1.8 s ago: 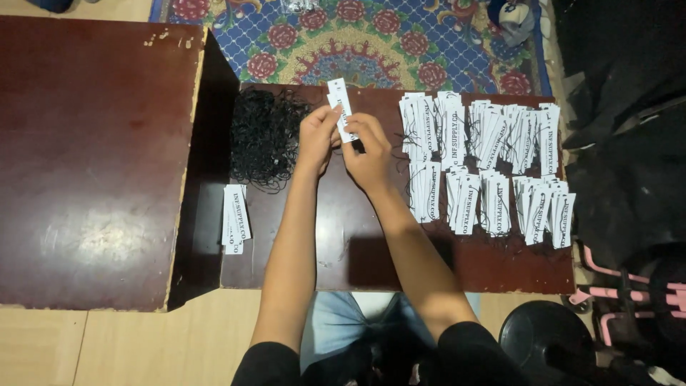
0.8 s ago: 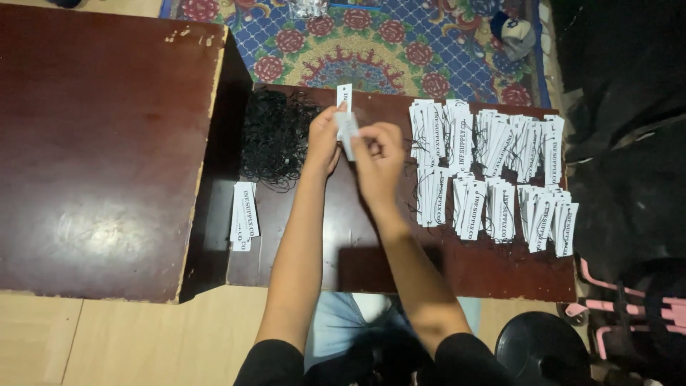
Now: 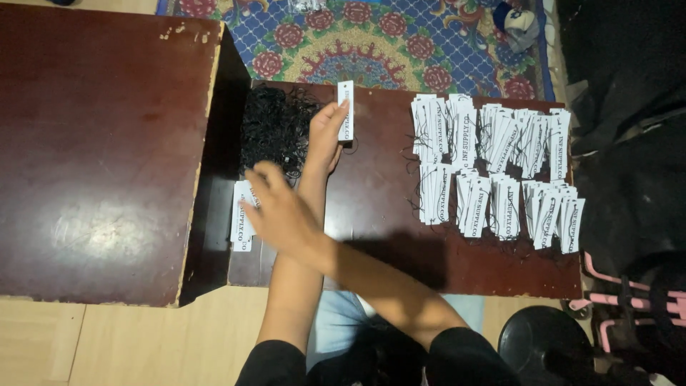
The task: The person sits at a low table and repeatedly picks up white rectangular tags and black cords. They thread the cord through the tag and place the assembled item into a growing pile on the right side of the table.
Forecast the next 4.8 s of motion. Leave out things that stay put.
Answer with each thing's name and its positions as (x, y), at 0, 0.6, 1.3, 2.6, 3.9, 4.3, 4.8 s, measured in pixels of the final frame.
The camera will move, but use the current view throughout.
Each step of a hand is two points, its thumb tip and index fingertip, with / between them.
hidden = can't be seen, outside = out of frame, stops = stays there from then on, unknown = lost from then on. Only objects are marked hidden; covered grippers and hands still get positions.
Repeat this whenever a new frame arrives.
white printed tag: (345, 110) (369, 124) (385, 130) (380, 125) (383, 126) (373, 128) (358, 125)
thin black cord: (349, 148) (356, 131) (372, 121) (365, 119) (373, 121) (360, 113) (368, 121)
left hand: (346, 103)/(349, 117) (377, 117)/(375, 126) (371, 120)/(374, 103) (368, 118)/(364, 95) (375, 120)/(370, 108) (354, 109)/(352, 96) (342, 103)/(336, 94)
right hand: (244, 202)/(248, 172) (378, 115)/(373, 114) (391, 124)/(400, 103) (376, 119)/(375, 108) (379, 121)/(380, 120) (372, 124)/(373, 132) (381, 132)/(380, 133)

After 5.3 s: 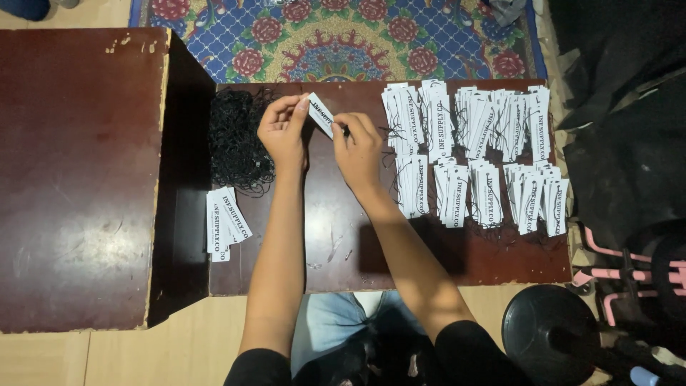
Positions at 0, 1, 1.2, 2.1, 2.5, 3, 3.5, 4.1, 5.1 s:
white printed tag: (325, 118) (410, 104) (410, 112) (410, 112) (410, 112) (410, 112) (410, 112) (410, 112) hidden
thin black cord: (322, 116) (388, 133) (388, 136) (388, 136) hidden hidden hidden hidden hidden
thin black cord: hidden (300, 105) (298, 106) (309, 104) (321, 117) (314, 121) (342, 119) (323, 126) (311, 123)
left hand: (305, 99)/(296, 96) (284, 99)/(299, 105) (275, 100)/(288, 107) (308, 106)/(306, 95) (315, 109)/(315, 96) (301, 107)/(300, 95) (340, 117)/(333, 140) (300, 102)/(306, 98) (299, 102)/(298, 99)
right hand: (336, 124)/(334, 118) (416, 114)/(417, 107) (412, 113)/(423, 103) (333, 132)/(338, 106) (325, 129)/(323, 126) (323, 143)/(323, 142) (343, 121)/(338, 120) (347, 133)/(338, 133) (286, 194)/(295, 191)

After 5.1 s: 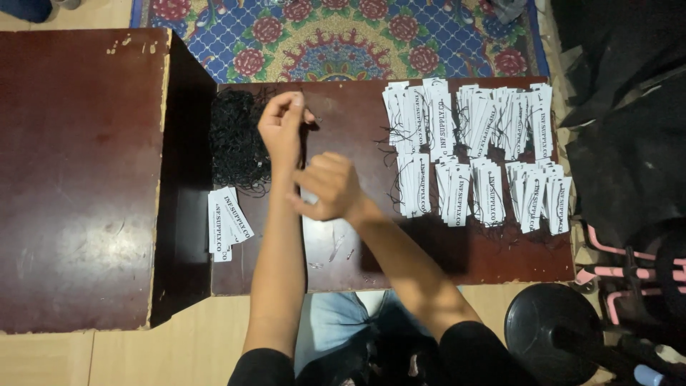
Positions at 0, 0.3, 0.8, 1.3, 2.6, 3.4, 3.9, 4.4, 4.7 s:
white printed tag: (237, 214) (230, 210) (230, 214) (235, 212) (239, 217) (326, 114) (335, 117) (333, 123) (336, 123)
thin black cord: (311, 120) (335, 116) (334, 114) (335, 115) (334, 114) hidden hidden hidden hidden
left hand: (298, 99)/(298, 96) (337, 112)/(335, 108) (333, 111)/(333, 106) (335, 109)/(334, 105) (334, 109)/(333, 105) (325, 106)/(325, 100) (319, 106)/(323, 100) (328, 110)/(332, 103) (332, 113)/(336, 109)
right hand: (286, 192)/(295, 188) (238, 246)/(223, 230) (233, 244)/(228, 245) (244, 228)/(239, 223) (243, 224)/(246, 222) (343, 119)/(348, 114) (350, 125)/(349, 100) (333, 127)/(332, 96) (340, 125)/(332, 96)

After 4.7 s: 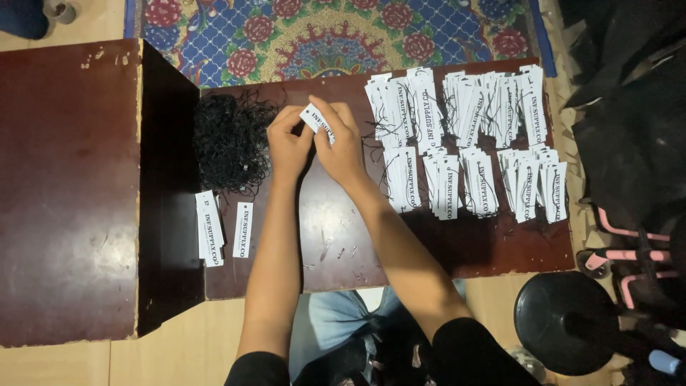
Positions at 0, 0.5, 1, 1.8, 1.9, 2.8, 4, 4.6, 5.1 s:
white printed tag: (318, 124) (327, 121) (325, 123) (322, 125) (322, 124) (318, 125) (325, 128) (323, 130) (308, 141)
right hand: (322, 127)/(311, 99) (318, 117)/(318, 101) (321, 118)/(317, 102) (318, 125)/(316, 101) (317, 122)/(316, 101) (313, 124)/(317, 101) (317, 118)/(313, 106) (327, 116)/(323, 108) (324, 116)/(318, 118)

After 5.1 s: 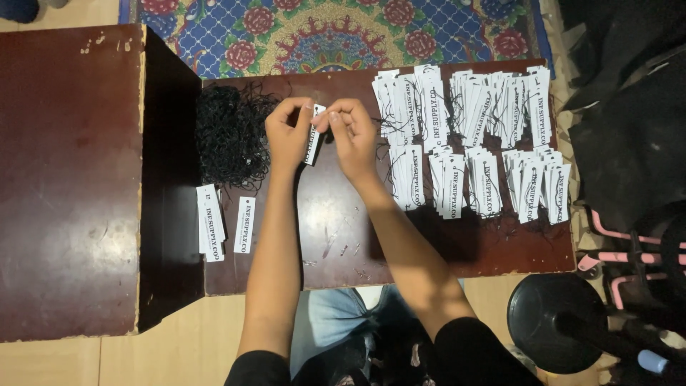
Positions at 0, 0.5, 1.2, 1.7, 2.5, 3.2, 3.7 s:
white printed tag: (314, 135) (292, 118) (298, 114) (288, 114) (295, 105) (305, 97) (298, 101)
thin black cord: (320, 114) (307, 108) (304, 113) (298, 116) (295, 111) (311, 109) (304, 112)
left hand: (308, 101)/(315, 103) (273, 95)/(279, 92) (270, 94)/(277, 89) (268, 93)/(270, 88) (265, 96)/(266, 93) (299, 96)/(302, 96) (292, 95)/(289, 102)
right hand: (333, 110)/(326, 112) (335, 112)/(329, 110) (318, 122)/(320, 121) (312, 129)/(314, 130) (313, 125)/(313, 127) (328, 115)/(328, 116) (325, 121)/(321, 117)

